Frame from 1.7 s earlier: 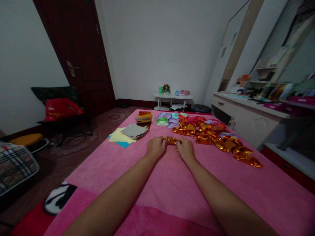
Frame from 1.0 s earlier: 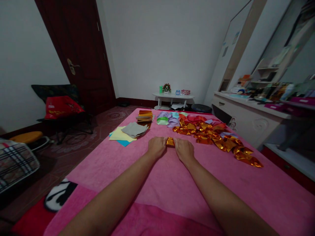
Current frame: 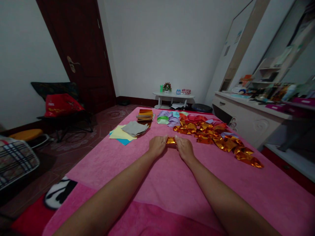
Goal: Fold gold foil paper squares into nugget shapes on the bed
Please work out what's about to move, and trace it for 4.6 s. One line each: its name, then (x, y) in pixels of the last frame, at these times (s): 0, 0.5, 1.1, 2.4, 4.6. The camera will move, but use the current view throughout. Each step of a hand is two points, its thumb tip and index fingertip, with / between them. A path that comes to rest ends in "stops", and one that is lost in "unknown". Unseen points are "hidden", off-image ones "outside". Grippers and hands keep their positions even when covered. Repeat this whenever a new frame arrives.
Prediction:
folded gold foil nugget: (171, 141) (175, 132) (190, 135) (195, 138) (195, 138)
gold foil sheet with grey back: (134, 128) (134, 128) (134, 128) (136, 127) (172, 142)
left hand: (167, 136)/(165, 144) (163, 131)/(164, 141) (164, 133)/(165, 141) (138, 132)/(133, 126) (168, 147)/(168, 149)
right hand: (176, 136)/(174, 145) (181, 137)/(179, 141) (197, 138)/(197, 135) (187, 140)/(183, 142) (173, 148)/(168, 138)

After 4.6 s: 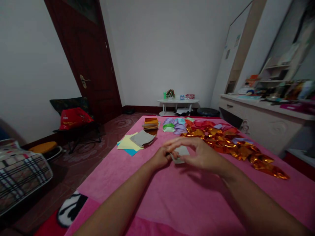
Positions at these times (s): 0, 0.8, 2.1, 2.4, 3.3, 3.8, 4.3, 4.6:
gold foil sheet with grey back: (181, 153) (177, 149) (182, 147) (182, 147) (182, 149) (180, 155) (180, 157) (182, 158)
left hand: (177, 157)/(178, 160) (174, 154)/(172, 150) (178, 143)/(178, 144) (175, 141)/(176, 142) (175, 141)/(171, 139) (175, 146)/(171, 141) (173, 150)/(175, 149) (179, 155)/(179, 153)
right hand: (183, 160)/(176, 150) (182, 151)/(183, 151) (189, 143)/(188, 142) (188, 144)/(189, 144) (191, 143)/(193, 142) (184, 151)/(185, 152) (186, 153)/(185, 153) (186, 150)/(183, 147)

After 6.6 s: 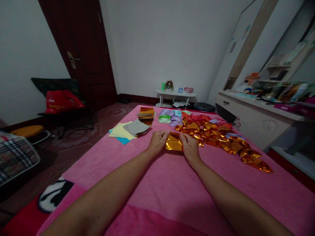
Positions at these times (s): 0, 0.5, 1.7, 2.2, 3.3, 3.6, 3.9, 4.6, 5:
left hand: (169, 132)/(167, 140) (168, 132)/(165, 140) (164, 130)/(161, 136) (165, 131)/(165, 134) (172, 140)/(171, 127) (171, 142)/(171, 127) (169, 140)/(170, 127) (171, 135)/(169, 138) (169, 134)/(168, 132)
right hand: (180, 135)/(176, 137) (184, 136)/(182, 139) (180, 139)/(177, 135) (185, 134)/(183, 129) (184, 137)/(183, 134) (184, 138)/(183, 134) (184, 138)/(183, 134) (181, 137)/(179, 134) (182, 138)/(183, 134)

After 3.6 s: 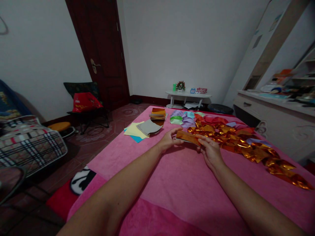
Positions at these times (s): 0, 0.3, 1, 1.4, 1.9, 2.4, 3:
left hand: (184, 143)/(183, 128) (181, 141)/(183, 128) (183, 136)/(182, 139) (182, 135)/(180, 133) (181, 137)/(175, 125) (182, 138)/(180, 133) (182, 138)/(180, 134)

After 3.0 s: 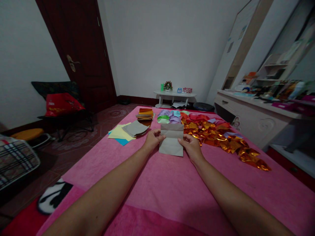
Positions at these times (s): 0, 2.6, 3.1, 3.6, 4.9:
gold foil sheet with grey back: (172, 139) (185, 144) (186, 152) (184, 139) (174, 140)
left hand: (168, 137)/(166, 133) (168, 138)/(170, 133) (175, 149)/(177, 142) (172, 139)/(173, 138) (173, 140)/(172, 136)

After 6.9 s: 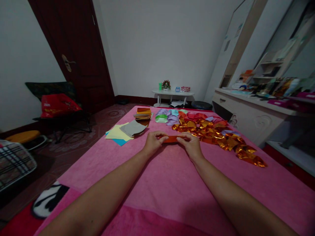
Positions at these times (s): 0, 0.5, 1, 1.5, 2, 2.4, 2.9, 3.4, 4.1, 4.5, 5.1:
gold foil sheet with grey back: (171, 139) (172, 142) (171, 143) (170, 141) (169, 140) (169, 138) (173, 144) (176, 144) (174, 137) (171, 134) (170, 133)
left hand: (168, 137)/(168, 137) (171, 140)/(171, 139) (170, 139)/(169, 140) (166, 135)/(164, 137) (162, 131)/(157, 135) (171, 134)/(170, 141) (170, 142)/(170, 145) (171, 142)/(169, 147) (173, 135)/(172, 136) (165, 132)/(166, 134) (160, 126)/(164, 131)
right hand: (177, 138)/(177, 136) (175, 138)/(175, 136) (174, 139)/(175, 141) (177, 136)/(179, 139) (179, 136)/(181, 139) (175, 139)/(177, 145) (177, 136)/(180, 128) (180, 136)/(179, 132) (176, 135)/(174, 136) (180, 134)/(183, 138) (181, 136)/(183, 139)

